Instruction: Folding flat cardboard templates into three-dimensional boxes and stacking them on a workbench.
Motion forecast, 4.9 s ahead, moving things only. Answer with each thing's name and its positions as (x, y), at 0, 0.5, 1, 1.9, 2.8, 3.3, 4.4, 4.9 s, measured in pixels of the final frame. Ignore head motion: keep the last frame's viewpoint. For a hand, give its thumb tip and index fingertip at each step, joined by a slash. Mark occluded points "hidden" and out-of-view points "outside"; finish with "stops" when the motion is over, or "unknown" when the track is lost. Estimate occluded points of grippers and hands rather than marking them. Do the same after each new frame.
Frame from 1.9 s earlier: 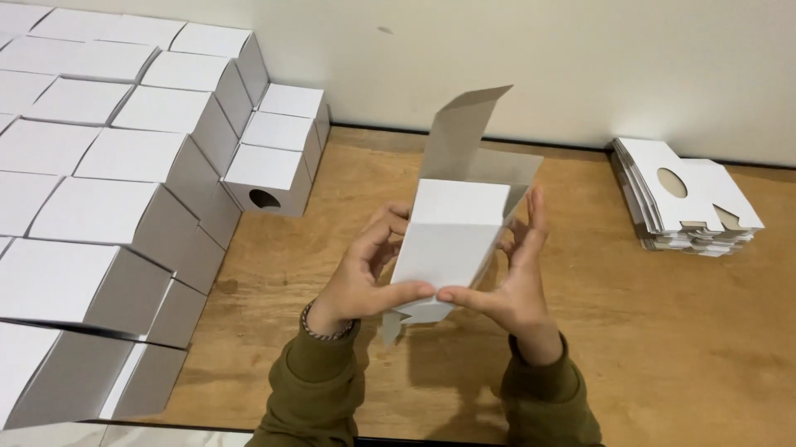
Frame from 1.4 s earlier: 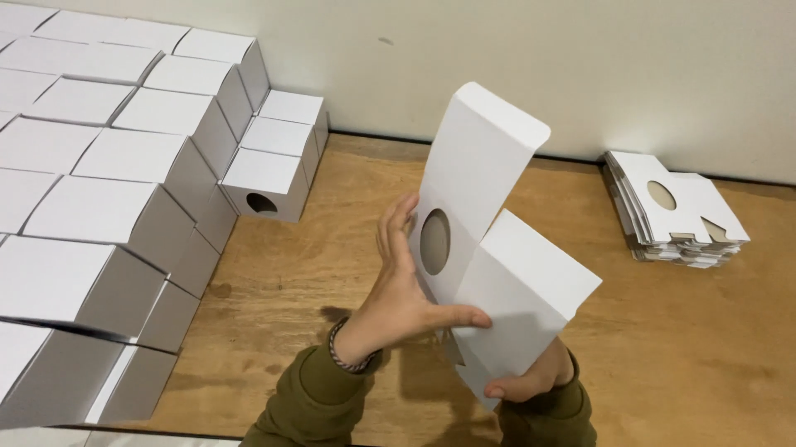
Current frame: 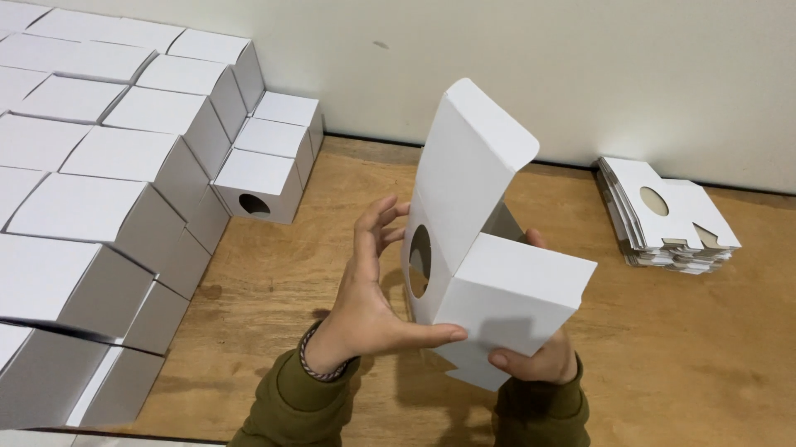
white cardboard box with round window: (479, 267) (456, 280) (485, 276) (450, 279) (457, 258) (467, 257) (456, 224) (447, 221)
left hand: (456, 337)/(393, 194) (432, 353)/(425, 222) (470, 332)/(419, 193) (431, 293)/(439, 226) (421, 256)/(422, 198) (439, 306)/(432, 267) (442, 271)/(424, 250) (429, 252)/(405, 216)
right hand: (489, 348)/(536, 228) (465, 347)/(511, 227) (492, 370)/(500, 273) (454, 336)/(504, 215) (479, 289)/(515, 219) (531, 248)/(500, 216) (486, 279)/(538, 236) (453, 283)/(517, 237)

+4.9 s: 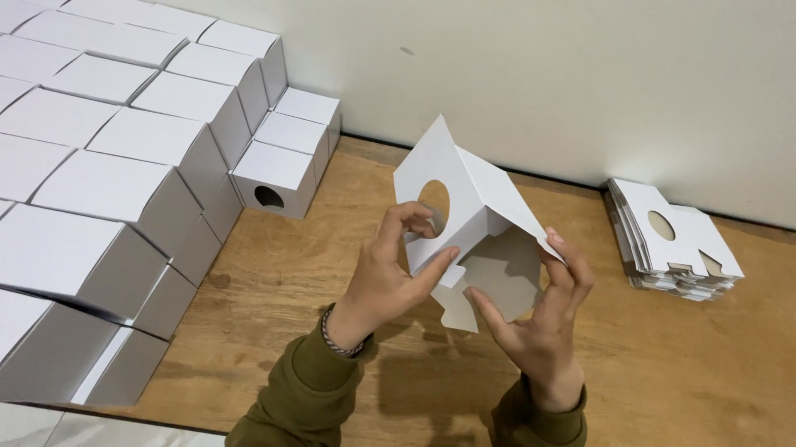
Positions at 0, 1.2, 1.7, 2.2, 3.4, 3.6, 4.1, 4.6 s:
white cardboard box with round window: (473, 226) (458, 244) (489, 224) (486, 228) (480, 258) (477, 271) (489, 262) (476, 263)
left hand: (454, 256)/(432, 218) (437, 224)/(435, 191) (450, 252)/(450, 206) (451, 249)/(449, 212) (441, 279)/(463, 252) (430, 282)/(453, 236) (451, 249)/(430, 213) (465, 242)/(439, 232)
right hand: (473, 289)/(543, 247) (453, 299)/(487, 259) (483, 283)/(556, 243) (471, 288)/(530, 248) (501, 293)/(545, 255) (513, 301)/(550, 265) (496, 302)/(548, 254) (444, 322)/(490, 273)

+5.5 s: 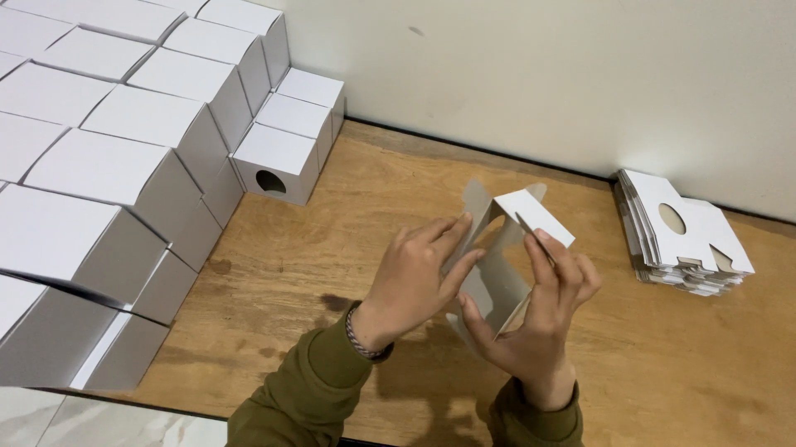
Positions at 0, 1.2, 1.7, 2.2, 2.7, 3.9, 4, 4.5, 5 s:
white cardboard box with round window: (500, 255) (515, 263) (509, 261) (491, 258) (491, 265) (479, 255) (478, 253) (482, 254) (492, 259)
left hand: (477, 251)/(470, 221) (470, 268)/(477, 238) (456, 271)/(449, 228) (459, 264)/(464, 201) (447, 286)/(460, 210) (464, 248)/(442, 193) (450, 240)/(438, 194) (460, 240)/(451, 194) (466, 247)/(460, 200)
right hand: (465, 294)/(529, 241) (491, 298)/(564, 242) (507, 295)/(572, 240) (465, 339)/(557, 260) (471, 363)/(561, 259) (461, 321)/(527, 249) (461, 318)/(522, 250) (465, 309)/(527, 242) (504, 293)/(537, 255)

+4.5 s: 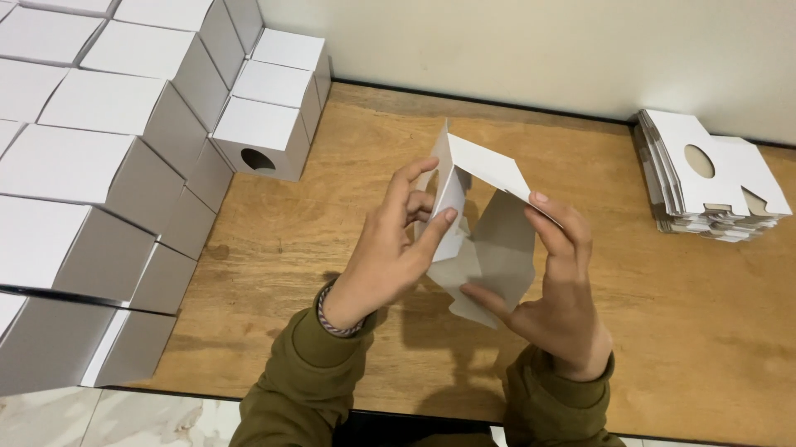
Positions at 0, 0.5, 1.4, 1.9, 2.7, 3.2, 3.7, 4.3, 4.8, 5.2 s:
white cardboard box with round window: (478, 226) (488, 233) (474, 196) (431, 180) (457, 200) (445, 206) (458, 217) (446, 201) (423, 208) (433, 197)
left hand: (451, 214)/(439, 161) (457, 222)/(449, 168) (448, 213)/(415, 155) (461, 235)/(413, 169) (493, 274)/(467, 209) (463, 232)/(436, 172) (471, 252)/(452, 191) (467, 242)/(437, 181) (448, 229)/(404, 173) (462, 240)/(425, 179)
right hand: (463, 285)/(527, 210) (504, 268)/(537, 226) (563, 243)/(586, 226) (544, 191)/(579, 174) (505, 232)/(509, 250) (507, 237)/(513, 271) (506, 246)/(522, 255) (506, 248)/(509, 263) (477, 234)/(488, 245) (474, 233)/(488, 244)

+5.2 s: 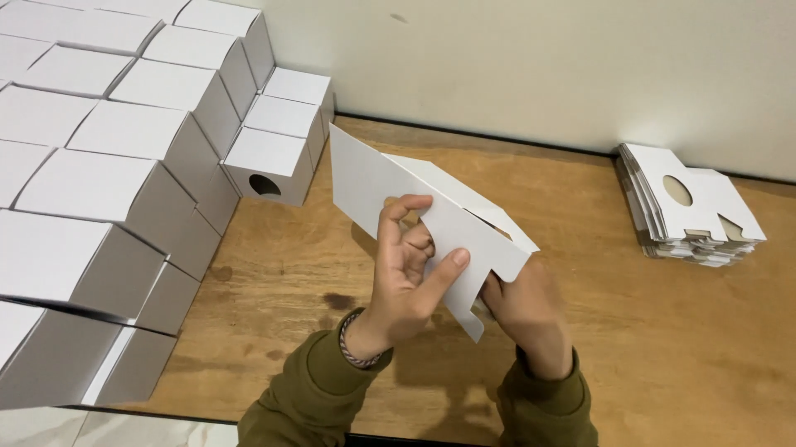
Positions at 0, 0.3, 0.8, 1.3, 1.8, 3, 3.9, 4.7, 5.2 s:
white cardboard box with round window: (433, 217) (440, 216) (451, 215) (453, 217) (450, 225) (473, 250) (468, 232) (456, 232) (455, 233)
left hand: (461, 255)/(426, 200) (459, 260)/(427, 202) (459, 260)/(432, 200) (462, 259)/(435, 201) (449, 240)/(418, 189) (457, 240)/(442, 197) (460, 239)/(454, 198) (457, 250)/(454, 216) (464, 255)/(462, 225)
right hand: (471, 252)/(484, 263) (488, 263)/(493, 257) (498, 262)/(496, 262) (500, 265)/(498, 266) (484, 267)/(516, 236) (492, 368)/(539, 229) (489, 289)/(581, 267) (484, 282)/(484, 270) (492, 264)/(488, 265)

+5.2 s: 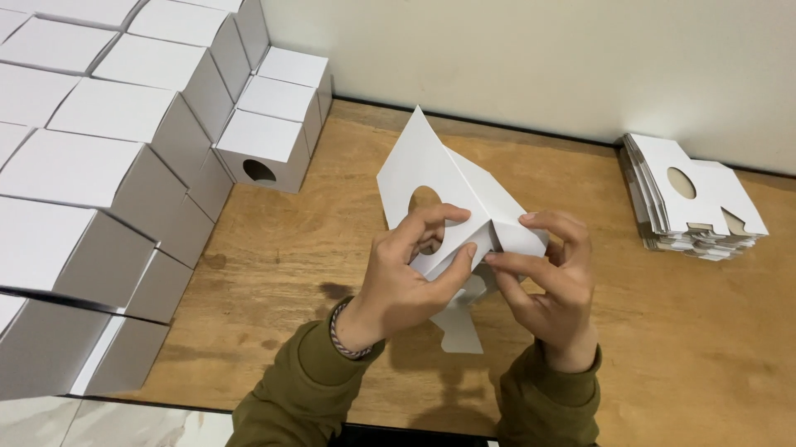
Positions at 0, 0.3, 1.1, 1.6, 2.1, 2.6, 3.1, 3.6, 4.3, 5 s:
white cardboard box with round window: (458, 223) (462, 226) (476, 248) (483, 255) (470, 204) (477, 216) (481, 222) (473, 220) (471, 213) (485, 186)
left hand: (467, 247)/(465, 216) (468, 249)/(466, 218) (473, 260)/(466, 219) (481, 263)/(481, 222) (446, 229)/(424, 173) (459, 243)/(466, 210) (447, 265)/(475, 230) (440, 260)/(468, 209) (437, 254)/(454, 208) (477, 264)/(417, 205)
right hand: (495, 256)/(491, 257) (486, 260)/(523, 245) (531, 259)/(552, 225) (523, 255)/(544, 245) (538, 323)/(552, 303) (461, 298)/(506, 237) (464, 299)/(483, 252) (458, 296)/(475, 247) (472, 297)/(516, 228) (566, 253)/(599, 188)

